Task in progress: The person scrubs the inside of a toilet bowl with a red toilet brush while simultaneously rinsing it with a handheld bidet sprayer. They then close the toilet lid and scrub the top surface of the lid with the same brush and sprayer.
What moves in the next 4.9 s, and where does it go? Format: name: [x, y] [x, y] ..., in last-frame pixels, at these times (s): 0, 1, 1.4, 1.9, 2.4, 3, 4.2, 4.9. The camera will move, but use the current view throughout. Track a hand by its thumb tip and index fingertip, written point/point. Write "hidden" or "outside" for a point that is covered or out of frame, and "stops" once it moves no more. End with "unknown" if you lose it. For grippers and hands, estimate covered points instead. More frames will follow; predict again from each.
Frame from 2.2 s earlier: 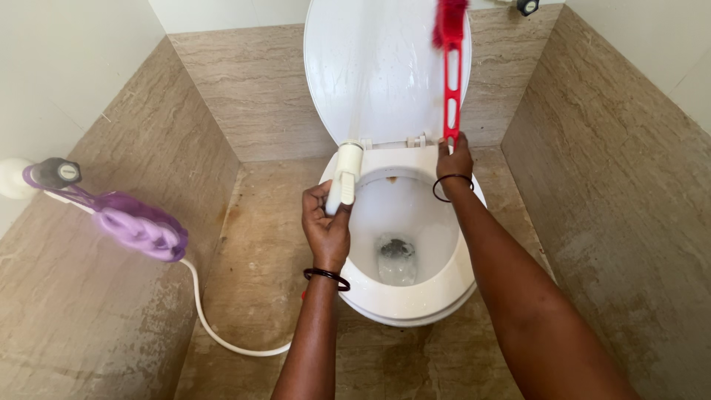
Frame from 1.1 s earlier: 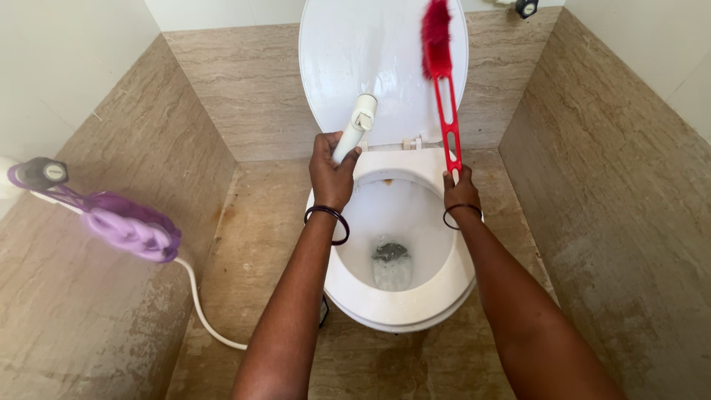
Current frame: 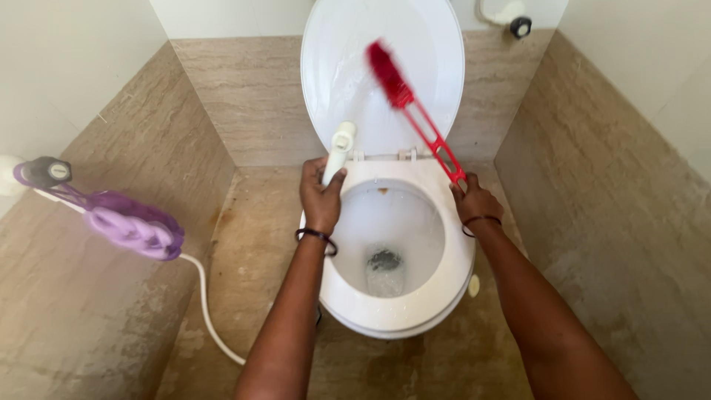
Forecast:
red toilet brush: [409, 108] [410, 116] [440, 111] [438, 111] [437, 108] [406, 112] [456, 100] [413, 108]
white handheld bidet sprayer: [339, 152] [391, 176] [405, 197] [394, 243] [389, 248] [389, 250] [387, 249] [384, 245]
left hand: [343, 170]/[330, 160] [391, 193]/[380, 173] [400, 214]/[395, 191] [382, 255]/[386, 235] [378, 262]/[380, 236] [377, 261]/[381, 242] [373, 258]/[376, 240] [373, 257]/[372, 238]
right hand: [452, 185]/[468, 177] [434, 214]/[450, 190] [439, 209]/[457, 195] [438, 209]/[456, 195] [439, 208]/[457, 195] [433, 207]/[449, 188] [440, 200]/[459, 189] [431, 203]/[439, 184]

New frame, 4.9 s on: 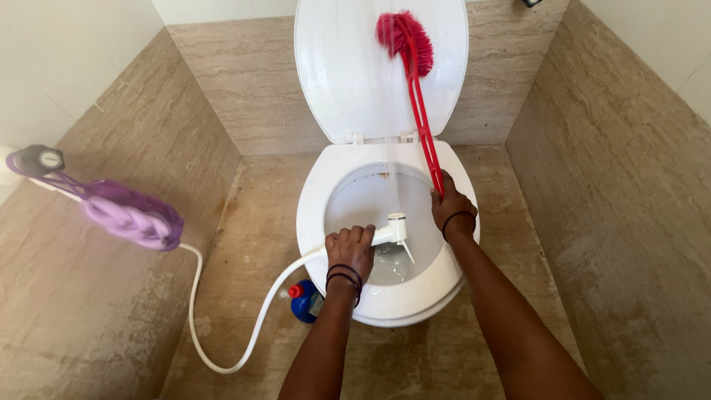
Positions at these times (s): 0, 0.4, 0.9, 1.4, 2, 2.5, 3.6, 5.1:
red toilet brush: [416, 91] [411, 91] [411, 91] [397, 98] [404, 92] [450, 79] [368, 44] [417, 91]
right hand: [433, 191]/[442, 172] [435, 191]/[442, 169] [436, 190]/[443, 169] [435, 193]/[438, 174] [434, 193]/[437, 171] [446, 186]/[458, 163] [430, 117]/[430, 102] [410, 185]/[408, 180]

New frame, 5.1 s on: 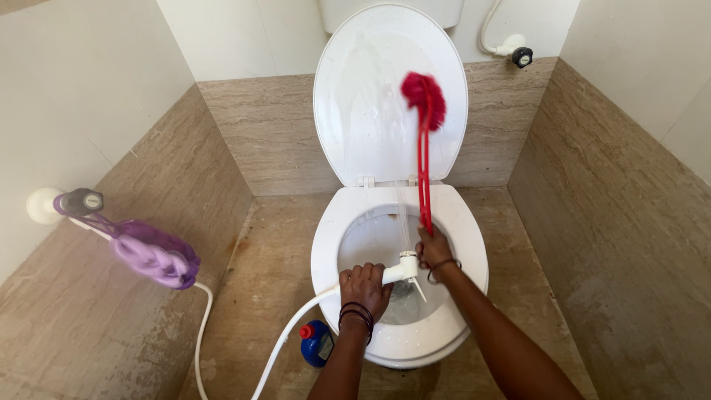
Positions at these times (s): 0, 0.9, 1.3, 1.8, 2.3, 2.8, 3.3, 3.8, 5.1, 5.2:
red toilet brush: [423, 142] [374, 152] [441, 134] [399, 155] [441, 129] [408, 142] [388, 159] [439, 130] [476, 124] [475, 122]
left hand: [388, 288]/[381, 272] [389, 287]/[379, 268] [386, 279]/[377, 261] [389, 285]/[382, 268] [375, 280]/[375, 269] stops
right hand: [419, 227]/[417, 223] [413, 228]/[417, 213] [460, 216]/[469, 198] [450, 230]/[452, 210] [457, 222]/[465, 201] [445, 226]/[450, 204] [438, 236]/[439, 213] [450, 225]/[461, 203] [459, 221]/[477, 199] [459, 221]/[477, 199]

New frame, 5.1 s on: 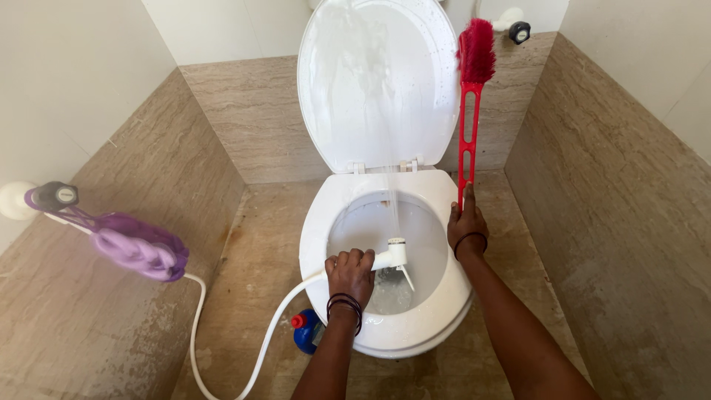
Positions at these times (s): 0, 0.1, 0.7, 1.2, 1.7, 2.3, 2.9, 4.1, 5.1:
red toilet brush: [470, 102] [469, 100] [445, 104] [422, 108] [405, 115] [472, 92] [459, 64] [482, 89] [435, 112]
white handheld bidet sprayer: [383, 259] [382, 259] [392, 267] [367, 249] [380, 254] [381, 254] [379, 254] [346, 159] [365, 221]
white toilet lid: [379, 81] [379, 81] [379, 81] [379, 81] [379, 81] [379, 81] [379, 81] [385, 90] [385, 192]
left hand: [372, 269]/[371, 254] [371, 269]/[371, 253] [376, 275]/[380, 260] [359, 263]/[354, 245] [369, 264]/[366, 248] [371, 265]/[366, 251] [372, 265]/[366, 252] [361, 173]/[347, 187] [380, 233]/[371, 229]
right hand: [453, 205]/[472, 182] [453, 205]/[472, 182] [444, 207]/[457, 183] [441, 210]/[451, 185] [438, 213]/[444, 188] [453, 194]/[475, 174] [474, 110]/[469, 107] [467, 211]/[486, 177] [403, 237]/[441, 185]

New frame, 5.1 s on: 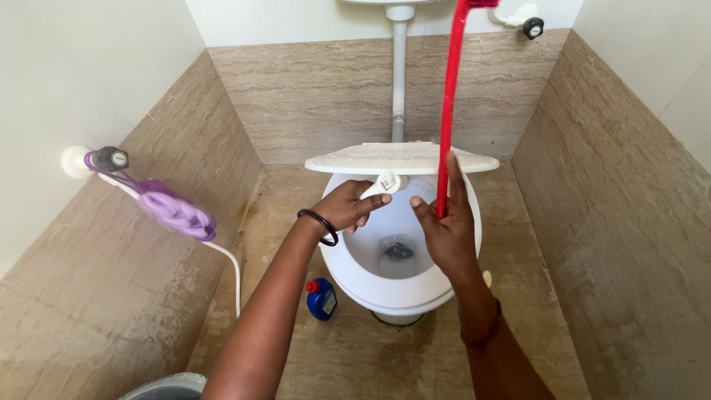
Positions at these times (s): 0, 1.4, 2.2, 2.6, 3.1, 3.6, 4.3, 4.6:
red toilet brush: [450, 89] [382, 93] [400, 150] [385, 167] [412, 168] [377, 219] [384, 202] [398, 190]
white handheld bidet sprayer: [380, 188] [364, 206] [387, 233] [396, 225] [381, 225] [374, 240] [371, 219] [376, 218]
white toilet lid: [401, 159] [403, 228] stops
left hand: [393, 198]/[385, 197] [373, 229]/[368, 220] [394, 273]/[383, 225] [397, 256]/[386, 214] [377, 250]/[366, 237] [375, 259]/[361, 265] [373, 239]/[362, 247] [377, 235]/[364, 244]
right hand: [414, 198]/[450, 155] [400, 190]/[399, 167] [392, 226]/[402, 206] [385, 232]/[388, 237] [408, 228]/[426, 208] [445, 270]/[450, 272] [402, 255]/[395, 263] [421, 263]/[431, 254]

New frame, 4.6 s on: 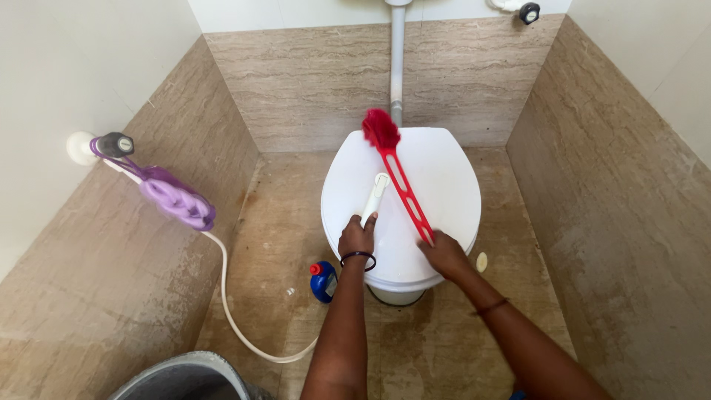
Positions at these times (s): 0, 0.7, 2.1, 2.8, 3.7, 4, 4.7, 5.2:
red toilet brush: [396, 171] [418, 157] [396, 164] [386, 181] [396, 188] [394, 189] [399, 181] [430, 175]
white handheld bidet sprayer: [374, 199] [365, 195] [359, 199] [359, 200] [363, 197] [365, 199] [369, 198] [382, 198]
right hand: [419, 240]/[429, 232] [438, 218]/[439, 199] [424, 221]/[424, 204] [440, 235]/[435, 218] [444, 247]/[440, 228] [442, 247]/[439, 229] [435, 244]/[436, 227] [446, 237]/[448, 220]

